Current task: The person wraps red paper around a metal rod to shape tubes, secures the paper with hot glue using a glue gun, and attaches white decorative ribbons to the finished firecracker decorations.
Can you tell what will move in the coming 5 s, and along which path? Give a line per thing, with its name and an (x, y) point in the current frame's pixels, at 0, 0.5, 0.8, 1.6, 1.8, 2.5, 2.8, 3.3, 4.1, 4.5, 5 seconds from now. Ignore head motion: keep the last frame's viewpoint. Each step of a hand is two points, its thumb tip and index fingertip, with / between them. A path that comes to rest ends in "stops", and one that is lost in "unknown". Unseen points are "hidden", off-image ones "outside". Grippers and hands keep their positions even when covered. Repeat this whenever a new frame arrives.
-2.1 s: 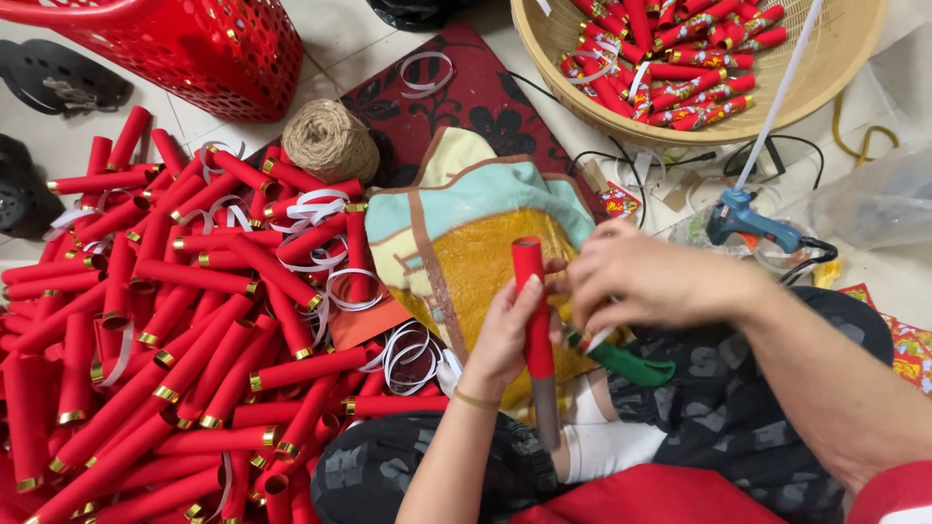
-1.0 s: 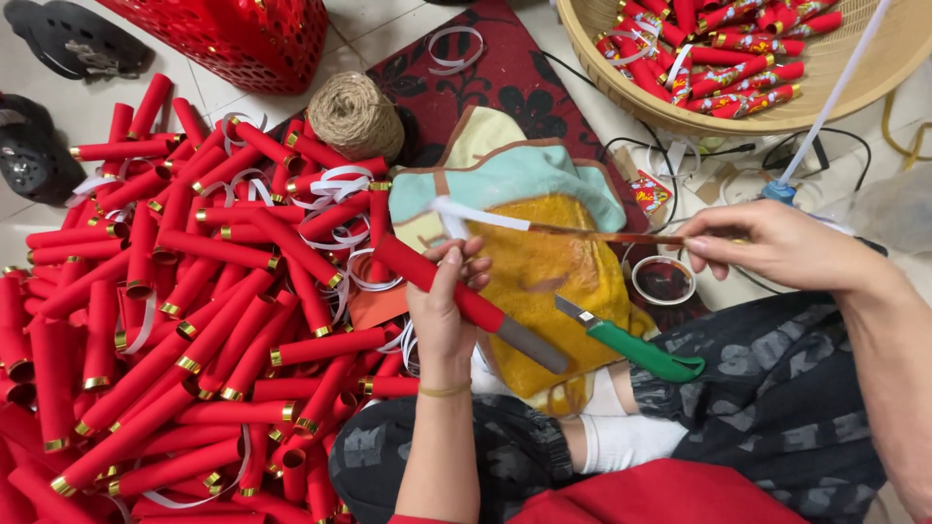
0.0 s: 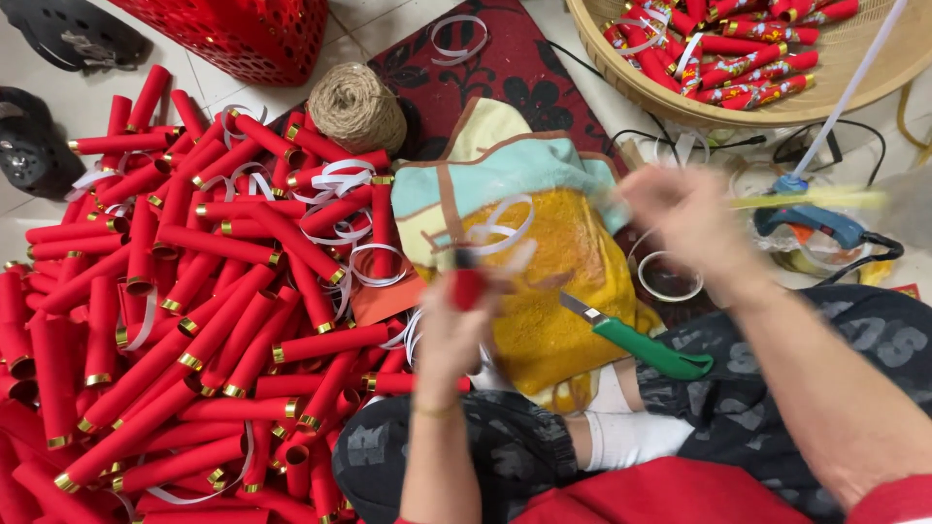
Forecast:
grey metal rod: (465, 262) (489, 353) (513, 353) hidden hidden (543, 370) (545, 371) (550, 383) (564, 392) (625, 347) (603, 357)
red paper tube: (466, 287) (455, 282) (520, 267) (523, 263) (520, 272) (536, 308) (538, 314) (541, 325) (548, 324) (546, 291) (530, 302)
gold foil tape strip with white backing: (794, 199) (790, 217) (749, 202) (736, 199) (756, 222) (745, 229) (746, 224) (728, 226) (710, 222) (681, 184) (634, 172)
curled white ribbon strip: (501, 230) (248, 149) stops
left hand: (485, 293)/(481, 294) (454, 259)/(480, 264) (523, 268)/(530, 217) (522, 265)/(536, 247) (533, 267)/(523, 248) (515, 288)/(534, 252) (533, 299)/(519, 270) (522, 310)/(542, 263) (523, 295)/(534, 271) (499, 253)/(502, 239) (504, 270)/(521, 262)
right hand: (629, 198)/(625, 198) (621, 240)/(622, 238) (567, 252)/(574, 253) (549, 269)/(557, 263) (569, 263)/(588, 267) (552, 288)/(575, 273) (570, 287)/(585, 282) (560, 314)/(573, 294) (577, 288)/(586, 286) (531, 243)/(543, 229) (520, 237)/(526, 224)

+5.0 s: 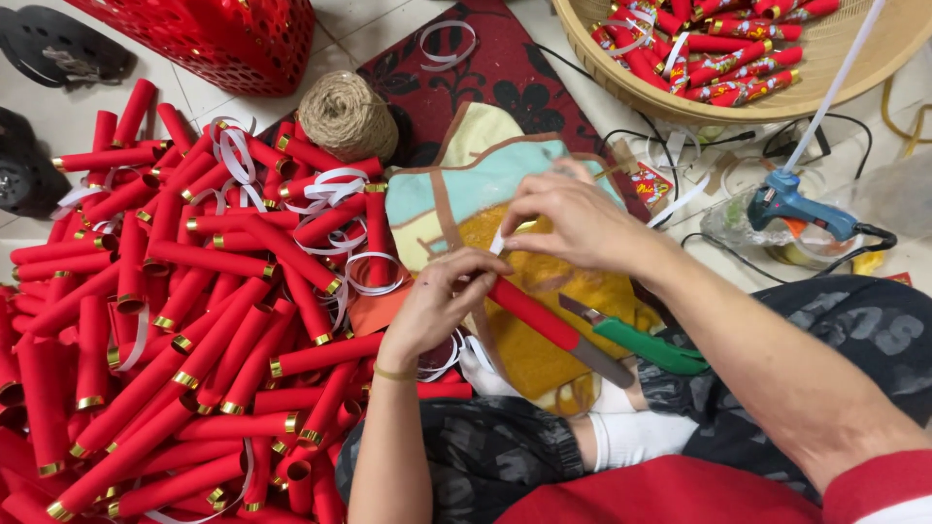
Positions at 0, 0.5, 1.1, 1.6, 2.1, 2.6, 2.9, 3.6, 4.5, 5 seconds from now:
grey metal rod: (597, 360) (606, 369) (576, 371) (554, 372) (564, 312) (615, 277) (614, 270) (522, 215) (574, 238) (620, 216)
red paper tube: (521, 307) (534, 332) (534, 338) (459, 332) hidden hidden hidden hidden hidden hidden
red paper sheet rolled into a tube: hidden hidden hidden hidden hidden (385, 285) (382, 286) (473, 233) (499, 247) (508, 252)
green-handled utility knife: (638, 341) (627, 340) (547, 324) (613, 341) stops
gold foil tape strip with white backing: (619, 172) (569, 198) (544, 210) (596, 305) stops
left hand: (494, 277)/(510, 268) (504, 310)/(521, 282) (513, 324)/(527, 268) (412, 299)/(379, 270) (123, 402)/(154, 357) (376, 306)/(377, 296) (373, 304)/(367, 307) (478, 272)/(484, 272) (495, 264)/(497, 249) (482, 279)/(483, 253)
right hand: (509, 243)/(514, 229) (633, 353)/(607, 307) (573, 345)/(542, 301) (544, 392)/(541, 340) (617, 375)/(603, 336) (658, 348)/(651, 321) (658, 340)/(654, 309) (581, 223)/(569, 198) (572, 221)/(568, 222) (539, 260)/(536, 236)

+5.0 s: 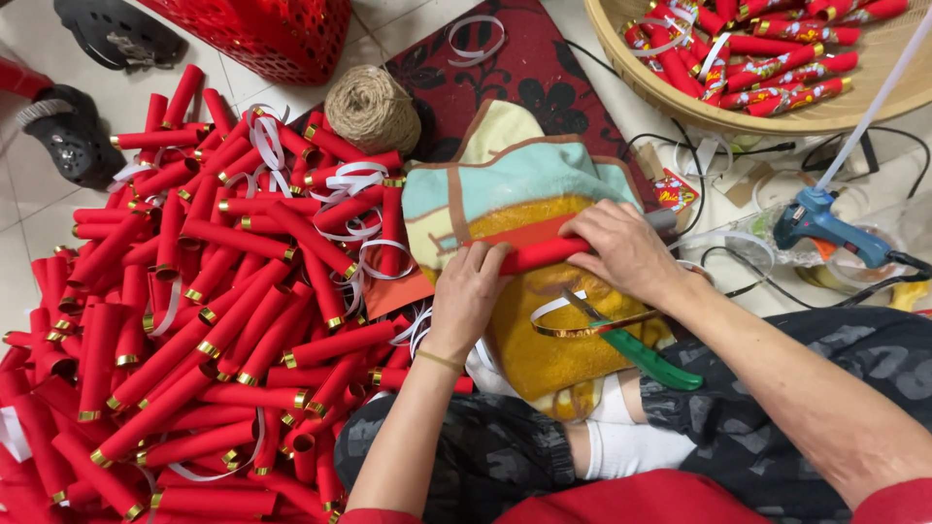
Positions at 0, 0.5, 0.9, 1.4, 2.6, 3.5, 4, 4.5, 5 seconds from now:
grey metal rod: (655, 221) (639, 225) (625, 228) (626, 217) (627, 200) (654, 230) (646, 238) (624, 246) (748, 264)
red paper sheet rolled into a tube: (536, 249) (541, 253) (529, 250) (530, 241) (529, 237) (553, 253) (548, 261) (550, 257) (663, 256)
blue hot glue gun: (827, 229) (827, 229) (827, 229) hidden (607, 192) outside (866, 266) (874, 297) (874, 297)
left hand: (508, 273)/(511, 248) (519, 281)/(517, 253) (526, 291)/(533, 248) (535, 281)/(530, 246) (533, 272)/(524, 245) (550, 274)/(542, 245) (545, 281)/(536, 252) (550, 279)/(515, 245) (543, 304)/(500, 261)
right hand: (567, 259)/(567, 235) (570, 259)/(571, 242) (822, 213)/(840, 201) unknown

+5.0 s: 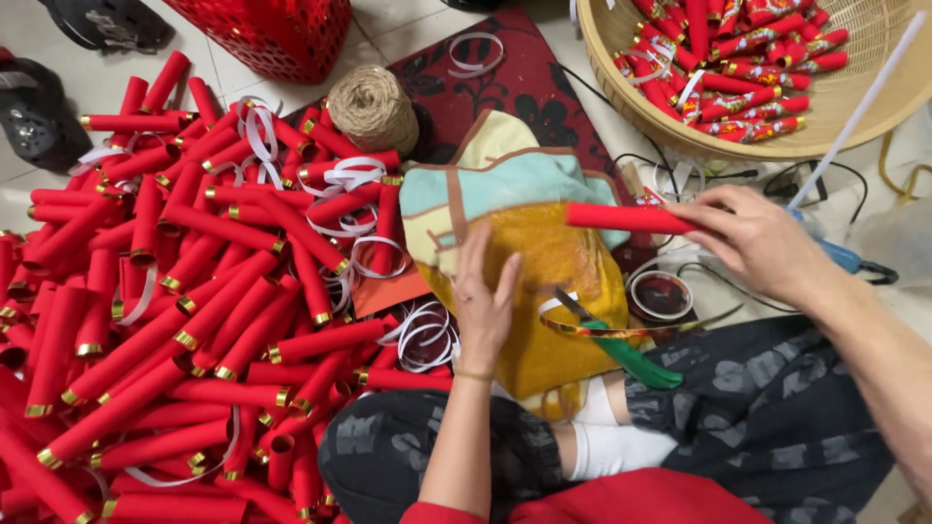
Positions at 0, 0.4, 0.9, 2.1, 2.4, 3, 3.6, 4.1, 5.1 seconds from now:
grey metal rod: (702, 223) (500, 363) (529, 423) (531, 441) (538, 442) (543, 441) (569, 455) (567, 453) (561, 439)
red paper sheet rolled into a tube: (629, 218) (412, 314) (467, 351) (528, 353) (542, 357) (544, 362) (552, 378) (548, 389) (524, 375)
gold foil tape strip with white backing: (641, 330) (654, 251) (637, 254) (688, 244) (701, 252) (707, 257) (676, 252) (598, 333) (598, 315)
left hand: (520, 259)/(482, 218) (392, 306)/(390, 279) (456, 341)/(464, 312) (542, 335)/(531, 299) (531, 331)/(539, 297) (546, 328)/(547, 308) (536, 342)/(545, 325) (532, 358)/(540, 339) (499, 344)/(504, 327)
right hand: (680, 238)/(665, 215) (535, 320)/(549, 299) (563, 339)/(540, 338) (585, 323)/(574, 324) (569, 322)/(560, 324) (574, 329)/(580, 330) (595, 328)/(608, 330) (625, 338)/(644, 331) (657, 314)/(665, 312)

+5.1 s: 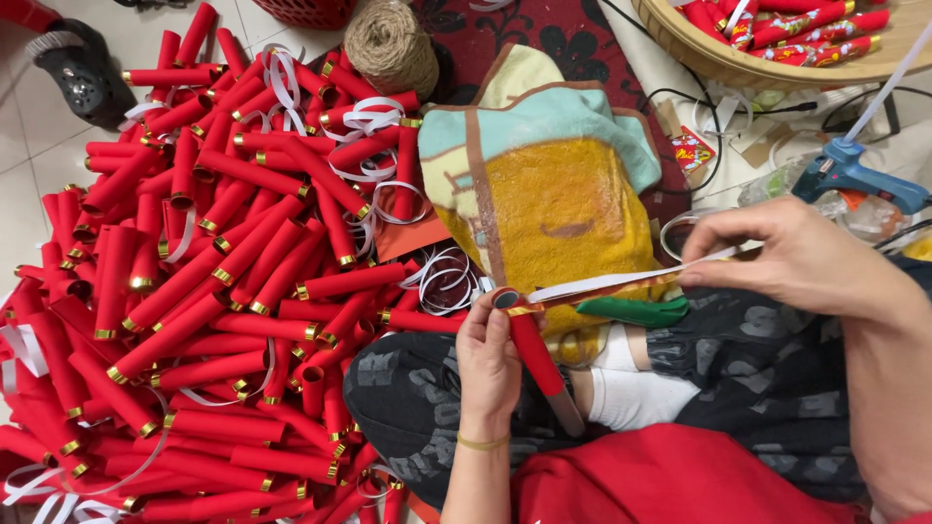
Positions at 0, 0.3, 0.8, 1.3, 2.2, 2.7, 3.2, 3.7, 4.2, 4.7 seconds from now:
grey metal rod: (565, 410) (562, 414) (584, 397) (645, 302) (631, 302) (625, 299) (620, 297) (615, 294) (542, 331) (608, 231)
red paper sheet rolled into a tube: (530, 344) (535, 350) (557, 327) (572, 260) (565, 267) (557, 266) (552, 268) (560, 269) (488, 295) (155, 198)
green-handled utility knife: (620, 309) (620, 309) (620, 309) (620, 309) (643, 277) (588, 265) (561, 248) (645, 264) (620, 295) (620, 295)
gold foil tape strip with white backing: (619, 284) (606, 273) (597, 235) (575, 172) (565, 149) (578, 147) (560, 159) (577, 147) (544, 237) (544, 237)
left hand: (504, 312)/(512, 293) (507, 322)/(525, 295) (534, 292)/(555, 263) (527, 217)/(523, 198) (530, 234)/(546, 205) (518, 246)/(538, 214) (522, 247)/(539, 212) (515, 237)/(509, 174) (452, 255)/(412, 234) (345, 268)/(349, 229)
right hand: (676, 283)/(686, 282) (653, 256)/(671, 261) (632, 213)/(661, 217) (603, 148)/(632, 144) (659, 283)/(654, 266) (603, 278)/(573, 248) (571, 264)/(547, 233) (643, 281)/(635, 239) (523, 346)/(525, 307) (626, 291)/(631, 248)

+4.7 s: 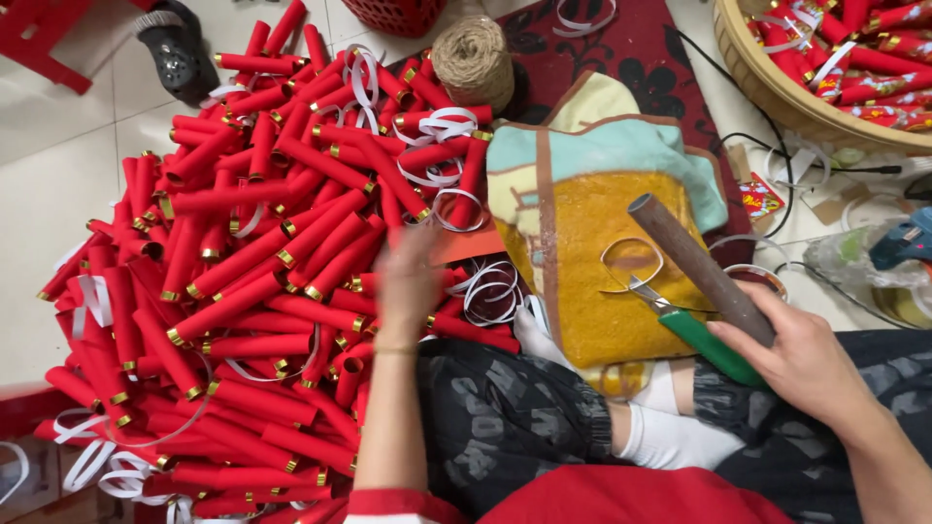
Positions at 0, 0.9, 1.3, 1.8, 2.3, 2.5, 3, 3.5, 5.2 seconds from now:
grey metal rod: (702, 271) (737, 242) (750, 188) (633, 226) (684, 226) (685, 234) (680, 239) (754, 237) (676, 212)
red paper sheet: hidden (466, 218) (577, 179) (597, 185) (609, 205) (609, 223) (605, 227) (600, 229) (596, 214)
second red paper sheet: hidden hidden (577, 196) (598, 204) (591, 189) stops
blue hot glue gun: (906, 242) (906, 242) (906, 242) (906, 242) (906, 242) (906, 242) (906, 242) (906, 242) (755, 178)
left hand: (418, 268)/(428, 230) (428, 211)/(424, 212) (573, 226)/(579, 226) (599, 238)/(598, 238) (603, 217)/(608, 204) (596, 233)/(603, 222) (588, 245)/(596, 223) (590, 247)/(595, 224) (612, 252)/(593, 217)
right hand: (715, 334)/(723, 291) (746, 302)/(756, 267) (763, 258)/(766, 214) (678, 240)/(666, 215) (686, 224)/(681, 223) (683, 237)/(681, 230) (683, 239)/(681, 232) (636, 248)/(642, 228) (740, 252)/(738, 214)

